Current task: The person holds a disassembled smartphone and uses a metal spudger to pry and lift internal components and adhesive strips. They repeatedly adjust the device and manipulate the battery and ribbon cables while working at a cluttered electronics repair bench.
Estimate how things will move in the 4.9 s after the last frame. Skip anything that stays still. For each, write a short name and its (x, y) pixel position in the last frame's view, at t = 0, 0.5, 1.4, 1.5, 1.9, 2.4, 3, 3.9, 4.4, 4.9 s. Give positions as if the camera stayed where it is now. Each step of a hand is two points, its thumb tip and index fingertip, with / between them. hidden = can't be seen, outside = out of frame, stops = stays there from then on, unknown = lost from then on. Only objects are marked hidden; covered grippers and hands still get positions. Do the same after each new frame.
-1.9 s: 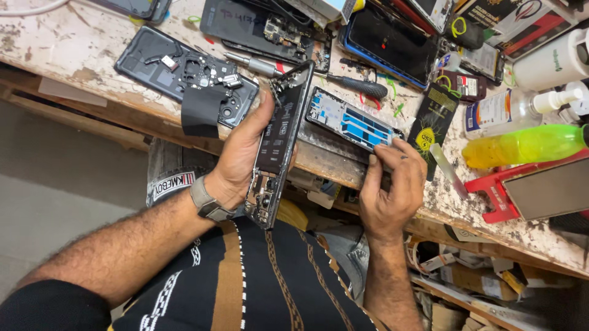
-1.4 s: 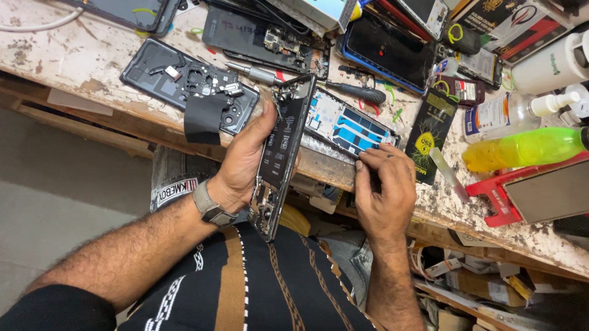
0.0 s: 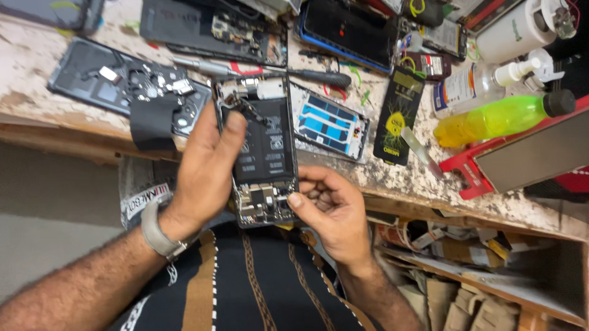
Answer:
opened smartphone with exposed battery: (260, 152) (276, 175) (295, 170) (295, 170) (295, 171) (294, 174) (293, 175) (294, 186) (280, 165) (272, 164)
left hand: (236, 116)/(253, 91) (280, 171)/(281, 134) (298, 195)/(290, 156) (298, 196)/(291, 157) (297, 196)/(292, 156) (296, 198)/(292, 158) (295, 199)/(295, 159) (299, 183)/(299, 146) (283, 156)/(289, 114) (276, 151)/(282, 109)
right hand: (294, 197)/(293, 172) (313, 180)/(325, 155) (313, 164)/(321, 161) (314, 165)/(321, 162) (313, 167)/(320, 165) (312, 172)/(321, 170) (312, 172)/(321, 171) (334, 157)/(351, 146) (359, 150)/(367, 146) (352, 150)/(360, 145)

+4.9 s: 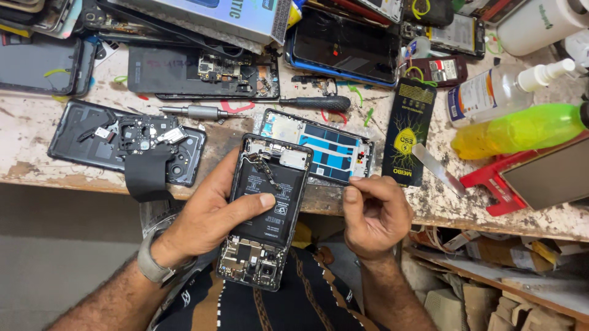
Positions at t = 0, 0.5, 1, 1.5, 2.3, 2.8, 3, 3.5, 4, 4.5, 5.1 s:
opened smartphone with exposed battery: (265, 211) (240, 208) (235, 212) (285, 218) (283, 225) (280, 227) (274, 229) (168, 262) (117, 251) (124, 254) (188, 254)
small circuit board: (170, 135) (170, 135) (170, 135) (170, 135) (170, 135) (170, 135) (170, 135) (170, 135) (178, 139) (177, 142) (199, 212)
left hand: (268, 199)/(273, 151) (236, 184)/(257, 146) (232, 188)/(258, 150) (292, 215)/(293, 178) (294, 223)/(295, 170) (289, 223)/(300, 180) (287, 220)/(290, 160) (163, 249)/(160, 192) (105, 237)/(97, 179) (114, 241)/(105, 184) (193, 246)/(194, 199)
right hand: (351, 187)/(359, 182) (348, 190)/(356, 185) (346, 191)/(355, 185) (340, 184)/(347, 175) (320, 186)/(325, 177) (329, 181)/(331, 171) (337, 187)/(340, 176) (216, 161)/(208, 144) (187, 152)/(181, 133) (187, 153)/(179, 131) (224, 225)/(205, 207)

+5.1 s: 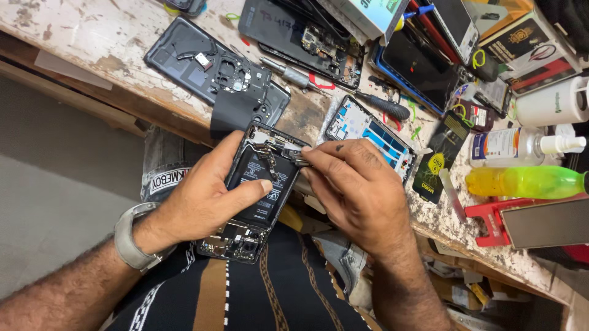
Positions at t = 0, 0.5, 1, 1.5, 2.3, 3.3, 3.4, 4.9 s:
opened smartphone with exposed battery: (255, 192) (260, 194) (264, 194) (265, 196) (265, 197) (266, 200) (266, 200) (284, 204)
small circuit board: (293, 154) (300, 155) (301, 156) (301, 156) (297, 156) (296, 158) (295, 158) (307, 171)
left hand: (265, 185)/(272, 144) (272, 186)/(273, 145) (274, 187)/(279, 140) (275, 188)/(279, 148) (278, 190)/(282, 154) (278, 193)/(279, 149) (279, 193)/(279, 150) (290, 206)/(290, 169)
right hand: (308, 173)/(308, 150) (319, 166)/(320, 151) (323, 160)/(321, 150) (312, 174)/(320, 152) (308, 173)/(312, 151) (308, 173)/(309, 157) (308, 172)/(308, 155) (310, 175)/(320, 164)

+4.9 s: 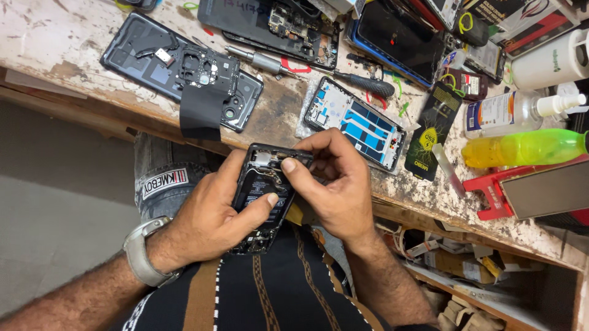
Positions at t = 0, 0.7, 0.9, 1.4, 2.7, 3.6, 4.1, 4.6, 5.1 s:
opened smartphone with exposed battery: (265, 198) (268, 200) (266, 199) (258, 200) (250, 195) (253, 197) stops
small circuit board: (286, 162) (288, 162) (293, 164) (284, 159) (264, 152) (266, 154) stops
left hand: (271, 199)/(268, 161) (273, 201)/(271, 165) (272, 202)/(273, 163) (266, 200)/(266, 150) (264, 194)/(265, 153) (259, 185)/(268, 161) (252, 161)/(258, 178) (245, 157)/(264, 149) (245, 157)/(263, 146)
right hand: (288, 166)/(299, 153) (289, 164)/(300, 157) (296, 166)/(303, 157) (290, 177)/(307, 166) (281, 151)/(288, 148) (295, 159)/(278, 148) (283, 173)/(281, 152) (283, 169)/(280, 151) (279, 169)/(280, 159)

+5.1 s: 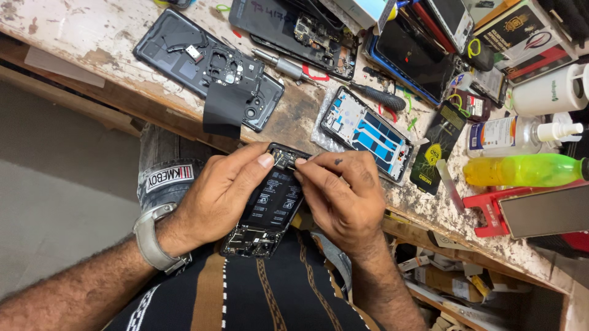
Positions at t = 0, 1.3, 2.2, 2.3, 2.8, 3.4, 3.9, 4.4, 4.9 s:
left hand: (266, 158)/(281, 149) (271, 172)/(285, 134) (268, 170)/(278, 137) (267, 172)/(277, 139) (266, 172)/(275, 139) (264, 170)/(273, 140) (264, 168)/(275, 136) (263, 168)/(272, 129) (264, 170)/(276, 136)

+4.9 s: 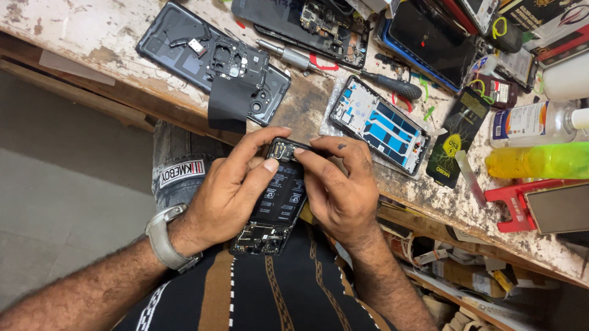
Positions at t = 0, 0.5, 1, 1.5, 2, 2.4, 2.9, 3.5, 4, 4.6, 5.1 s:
left hand: (271, 162)/(283, 127) (270, 158)/(284, 132) (274, 159)/(285, 131) (273, 154)/(284, 131) (274, 152)/(286, 135) (277, 154)/(286, 140) (279, 151)/(283, 141) (283, 149)/(285, 141) (282, 171)/(293, 140) (284, 160)/(289, 141) (284, 162)/(289, 143)
right hand: (307, 164)/(301, 151) (305, 157)/(306, 148) (303, 157)/(302, 148) (305, 157)/(305, 143) (306, 159)/(308, 146) (306, 161)/(309, 151) (304, 165)/(308, 159) (307, 157)/(315, 147) (311, 160)/(316, 149) (311, 163)/(316, 153) (309, 166)/(313, 156)

